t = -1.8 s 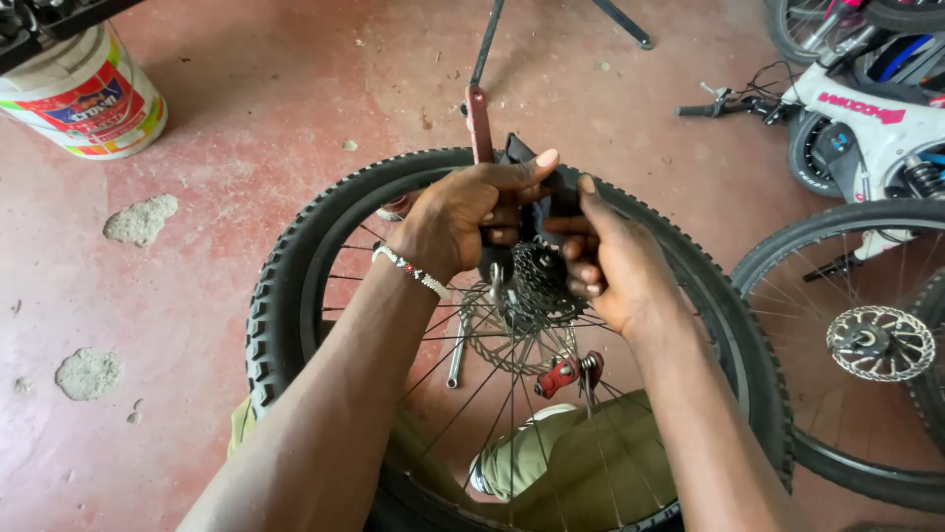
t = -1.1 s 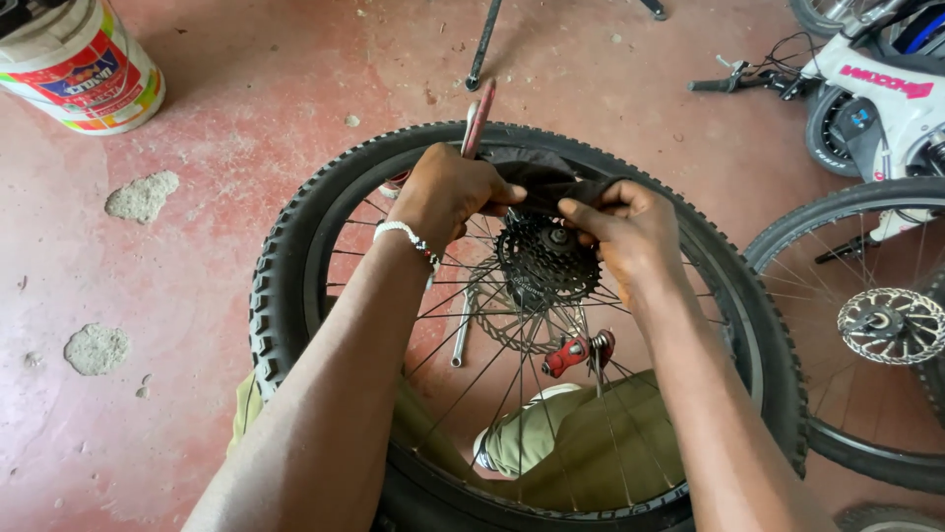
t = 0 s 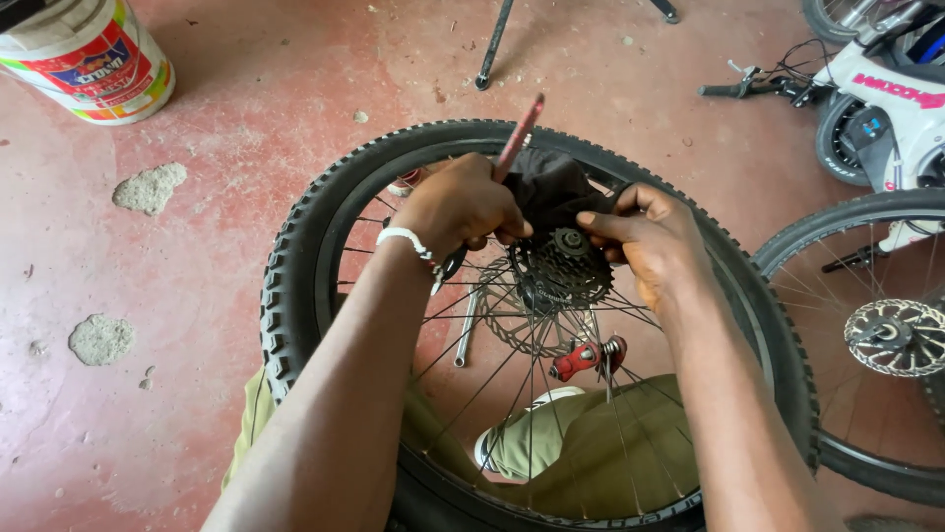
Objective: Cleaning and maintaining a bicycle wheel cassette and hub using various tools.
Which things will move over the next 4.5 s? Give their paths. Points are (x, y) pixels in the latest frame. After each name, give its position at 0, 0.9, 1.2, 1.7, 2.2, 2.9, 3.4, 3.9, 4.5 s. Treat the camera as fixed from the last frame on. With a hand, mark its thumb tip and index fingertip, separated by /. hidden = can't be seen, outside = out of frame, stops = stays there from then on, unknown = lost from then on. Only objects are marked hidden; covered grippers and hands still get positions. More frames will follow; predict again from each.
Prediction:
left hand: (519, 231)/(513, 219) (493, 230)/(482, 206) (508, 236)/(498, 215) (517, 230)/(512, 213) (511, 233)/(508, 221) (516, 236)/(508, 220) (526, 239)/(516, 223) (515, 245)/(506, 228) (516, 242)/(508, 210)

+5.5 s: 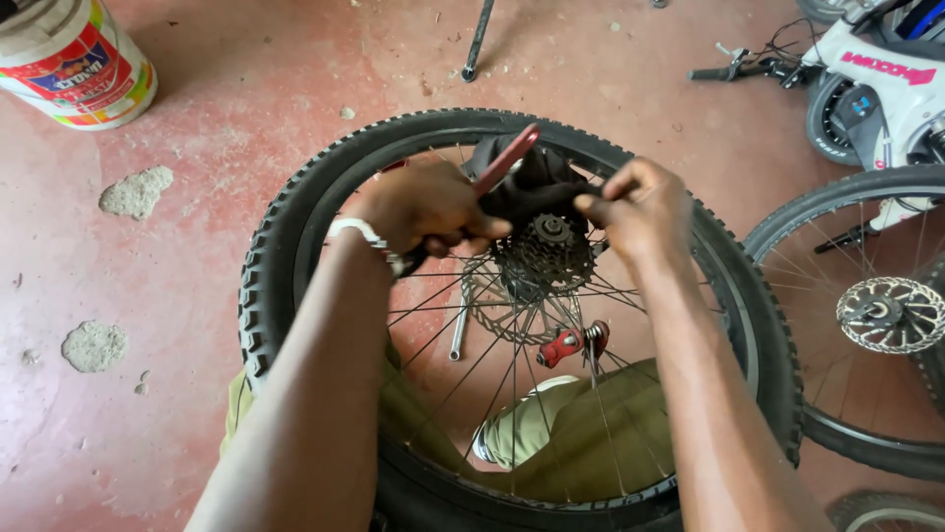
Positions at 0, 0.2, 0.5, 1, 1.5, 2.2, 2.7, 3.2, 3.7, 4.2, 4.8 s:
black cloth rag: (534, 183) (541, 189) (520, 181) (526, 188) (532, 185) (528, 179) (525, 178) (528, 178) (574, 179) (528, 233) (593, 173)
bunch of wrenches, one red-handled: (467, 198) (481, 195) (444, 184) (455, 202) (462, 181) (481, 209) (483, 212) (475, 211) (481, 178) (431, 168) (436, 162)
left hand: (494, 232)/(481, 230) (512, 221)/(497, 211) (472, 220)/(468, 216) (477, 244)/(463, 242) (492, 211)/(479, 210) (499, 262)/(493, 237) (500, 263)/(496, 236) (498, 262)/(493, 240) (521, 190)/(509, 184) (464, 166)/(465, 173) (449, 179)/(446, 181)
right hand: (579, 204)/(603, 197) (590, 209)/(613, 205) (567, 205)/(591, 201) (568, 211)/(594, 206) (573, 216)/(599, 212) (554, 208)/(586, 186) (566, 204)/(598, 188) (569, 196)/(605, 182) (646, 153)/(630, 144) (534, 247)/(545, 221) (677, 160)/(657, 154)

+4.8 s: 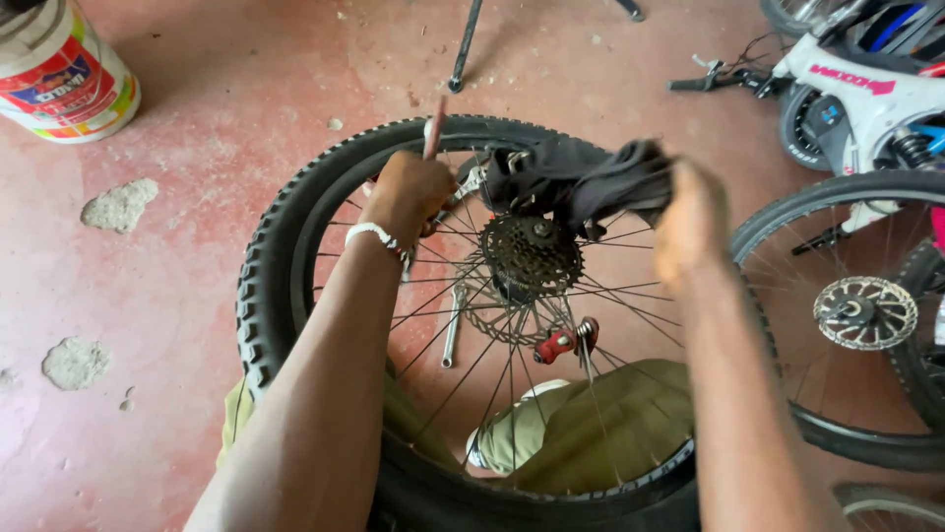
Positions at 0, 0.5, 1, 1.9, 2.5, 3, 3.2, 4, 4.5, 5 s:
black cloth rag: (579, 180) (508, 261) (650, 207) (586, 288) (588, 275) (661, 226) (577, 234) (564, 244) (704, 258) (701, 267)
bunch of wrenches, one red-handled: (425, 170) (448, 216) (466, 207) (470, 208) (470, 203) (475, 200) (474, 199) (476, 208) (477, 200) (465, 161)
left hand: (438, 187)/(435, 189) (466, 247)/(449, 225) (471, 228)/(453, 244) (457, 242)/(447, 251) (467, 222)/(420, 200) (464, 229)/(461, 235) (464, 229)/(452, 229) (486, 241)/(472, 240) (479, 237)/(474, 234) (478, 124)/(488, 149)
right hand: (658, 167)/(639, 162) (501, 226)/(506, 206) (673, 283)/(679, 269) (554, 353)/(567, 323) (555, 321)/(579, 310) (644, 213)/(630, 231) (529, 249)/(540, 220) (530, 310)/(566, 274) (701, 189)/(707, 231) (578, 213)/(586, 215)

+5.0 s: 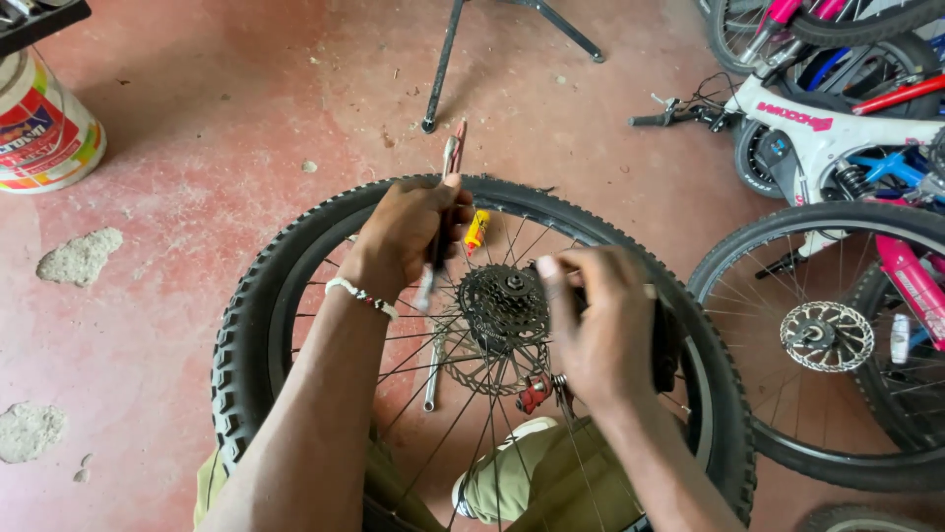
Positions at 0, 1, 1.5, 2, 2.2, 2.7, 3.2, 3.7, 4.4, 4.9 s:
bicycle wheel with knobby tire and cassette: (489, 334) (489, 334) (489, 334) (488, 352) (491, 355) (491, 354) (486, 352) (496, 353) (480, 349) (479, 340)
bunch of wrenches, one red-handled: (442, 211) (415, 172) (413, 236) (445, 261) (451, 263) (452, 262) (443, 259) (450, 253) (440, 240) (448, 252)
thin metal spoke: hidden hidden (626, 204) (608, 330) (619, 344) (612, 327) (616, 307) (646, 306) (577, 222) (584, 230)
left hand: (453, 177)/(464, 199) (387, 143)/(413, 136) (451, 215)/(446, 239) (474, 282)/(464, 287) (475, 283)/(464, 287) (477, 279)/(465, 283) (467, 286)/(455, 284) (469, 280)/(464, 288) (458, 271)/(451, 277) (463, 278)/(451, 283)
right hand: (549, 264)/(558, 264) (604, 225)/(592, 224) (564, 252)/(576, 240) (542, 335)/(551, 327) (544, 335)/(547, 332) (561, 330)/(552, 319) (574, 318)/(568, 315) (598, 312)/(599, 306) (548, 250)/(544, 259) (513, 287)/(509, 281)

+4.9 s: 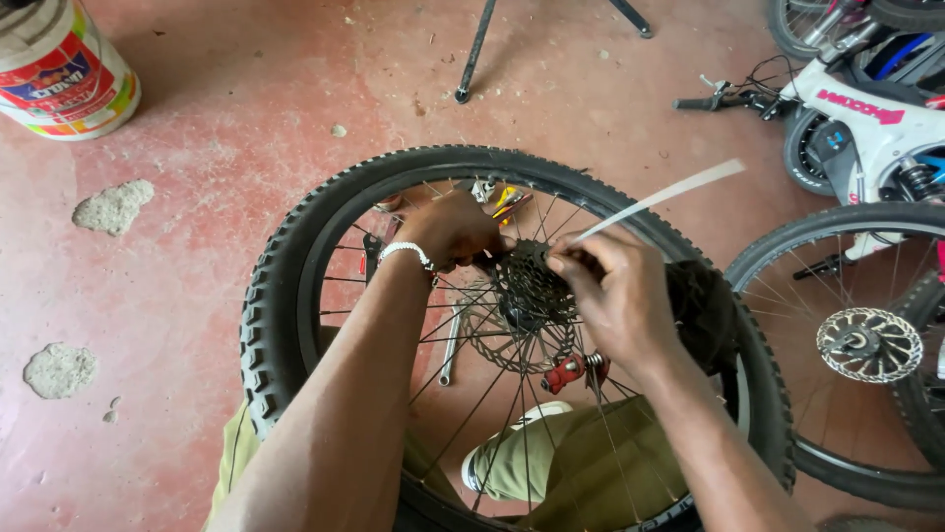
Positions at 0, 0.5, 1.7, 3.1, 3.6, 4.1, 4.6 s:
bunch of wrenches, one red-handled: (484, 222) (487, 222) (487, 217) (484, 217) (486, 209) (522, 179) (515, 183)
thin metal spoke: (642, 205) (595, 167) (608, 204) (603, 231) (614, 228) (703, 218) (666, 257)
left hand: (498, 250)/(485, 254) (499, 252)/(485, 258) (489, 255)/(478, 259) (485, 256)/(478, 253) (491, 247)/(482, 243) (570, 186)/(561, 185) (560, 185)/(551, 185)
right hand: (557, 261)/(554, 255) (554, 244)/(551, 247) (546, 251)/(547, 253) (563, 232)/(564, 238) (576, 235)/(582, 236) (603, 196)/(600, 183) (613, 191)/(569, 219)

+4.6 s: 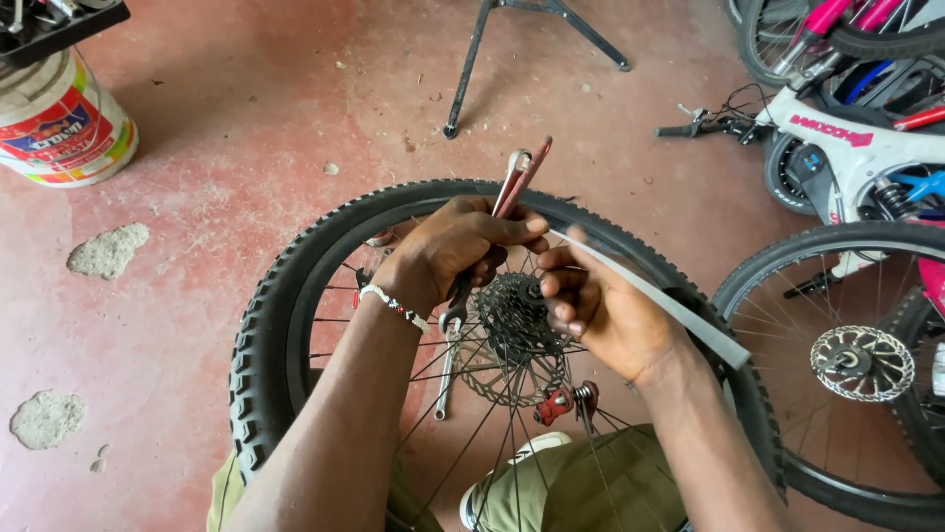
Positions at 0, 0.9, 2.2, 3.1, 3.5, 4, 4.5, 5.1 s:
bunch of wrenches, one red-handled: (496, 222) (501, 220) (552, 202) (560, 203) (566, 209) (537, 220) (534, 238) (525, 205)
thin metal spoke: (644, 290) (568, 297) (575, 244) (583, 242) (587, 230) (541, 265) (504, 271) (564, 221)
left hand: (538, 223)/(531, 222) (545, 204)/(534, 211) (581, 227)/(573, 215) (588, 225)/(580, 212) (594, 225)/(585, 207) (579, 216)/(575, 216) (580, 228)/(569, 231) (570, 203)/(573, 209)
right hand: (590, 227)/(550, 254) (562, 227)/(564, 233) (600, 220)/(591, 221) (619, 209)/(607, 214) (623, 210)/(612, 215) (621, 208)/(614, 209) (613, 217)/(603, 215) (610, 213)/(597, 206)

